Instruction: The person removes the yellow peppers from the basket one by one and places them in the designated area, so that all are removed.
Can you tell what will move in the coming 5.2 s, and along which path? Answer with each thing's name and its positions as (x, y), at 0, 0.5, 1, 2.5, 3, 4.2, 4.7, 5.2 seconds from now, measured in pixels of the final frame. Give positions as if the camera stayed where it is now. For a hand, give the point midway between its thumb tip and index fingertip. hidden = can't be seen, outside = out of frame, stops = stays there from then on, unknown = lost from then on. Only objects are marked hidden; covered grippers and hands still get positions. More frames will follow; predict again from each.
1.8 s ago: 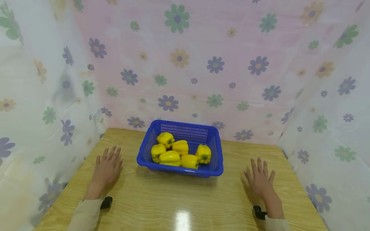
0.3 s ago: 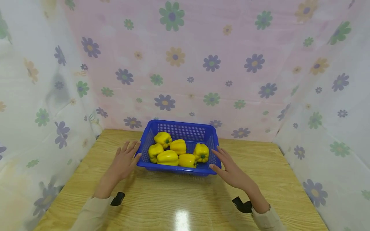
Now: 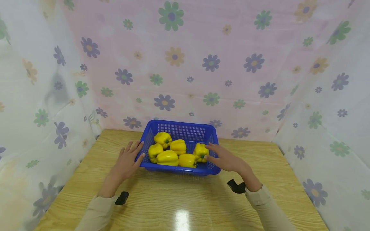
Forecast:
yellow bell pepper: (201, 153) (201, 153) (201, 153) (197, 150) (197, 150) (197, 145) stops
right hand: (208, 152) (201, 146) (201, 145) (197, 145) (197, 146) (198, 140) stops

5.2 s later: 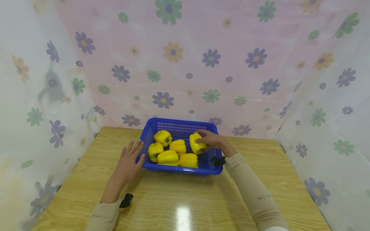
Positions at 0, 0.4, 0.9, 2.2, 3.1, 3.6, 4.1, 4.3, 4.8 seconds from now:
yellow bell pepper: (198, 143) (199, 142) (201, 141) (213, 145) (226, 144) (231, 146) (233, 149) (232, 150) (230, 152)
right hand: (198, 138) (200, 136) (203, 134) (219, 138) (235, 138) (240, 140) (240, 143) (240, 144) (237, 147)

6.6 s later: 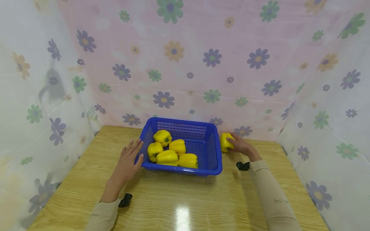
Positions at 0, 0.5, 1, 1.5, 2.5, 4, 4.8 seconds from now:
right hand: (232, 136) (231, 136) (229, 136) (230, 137) (236, 136) (196, 146) (191, 154)

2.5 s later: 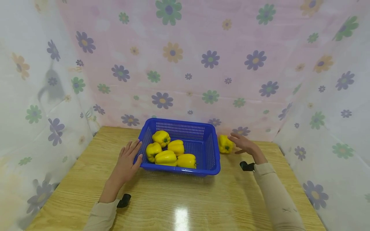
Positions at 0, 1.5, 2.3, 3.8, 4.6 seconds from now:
right hand: (234, 136) (194, 146) (189, 154) stops

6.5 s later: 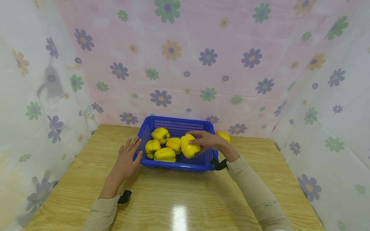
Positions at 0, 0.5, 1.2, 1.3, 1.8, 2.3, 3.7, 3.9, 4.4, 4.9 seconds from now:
yellow bell pepper: (190, 146) (192, 146) (199, 152) (201, 152) (211, 149) (222, 143) (242, 140) (241, 140) (237, 141) (236, 141)
right hand: (191, 139) (194, 138) (202, 143) (204, 143) (218, 141) (231, 136) (250, 134) (248, 133) (245, 135) (242, 134)

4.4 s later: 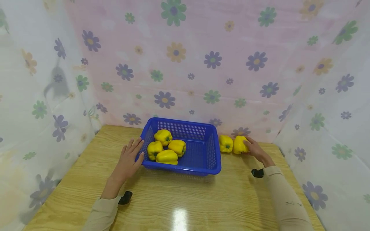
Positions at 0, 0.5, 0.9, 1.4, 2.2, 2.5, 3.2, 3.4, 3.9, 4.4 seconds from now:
right hand: (248, 138) (245, 137) (244, 138) (248, 135) (233, 133) (218, 137) (194, 145) (190, 142) (184, 140) (179, 142)

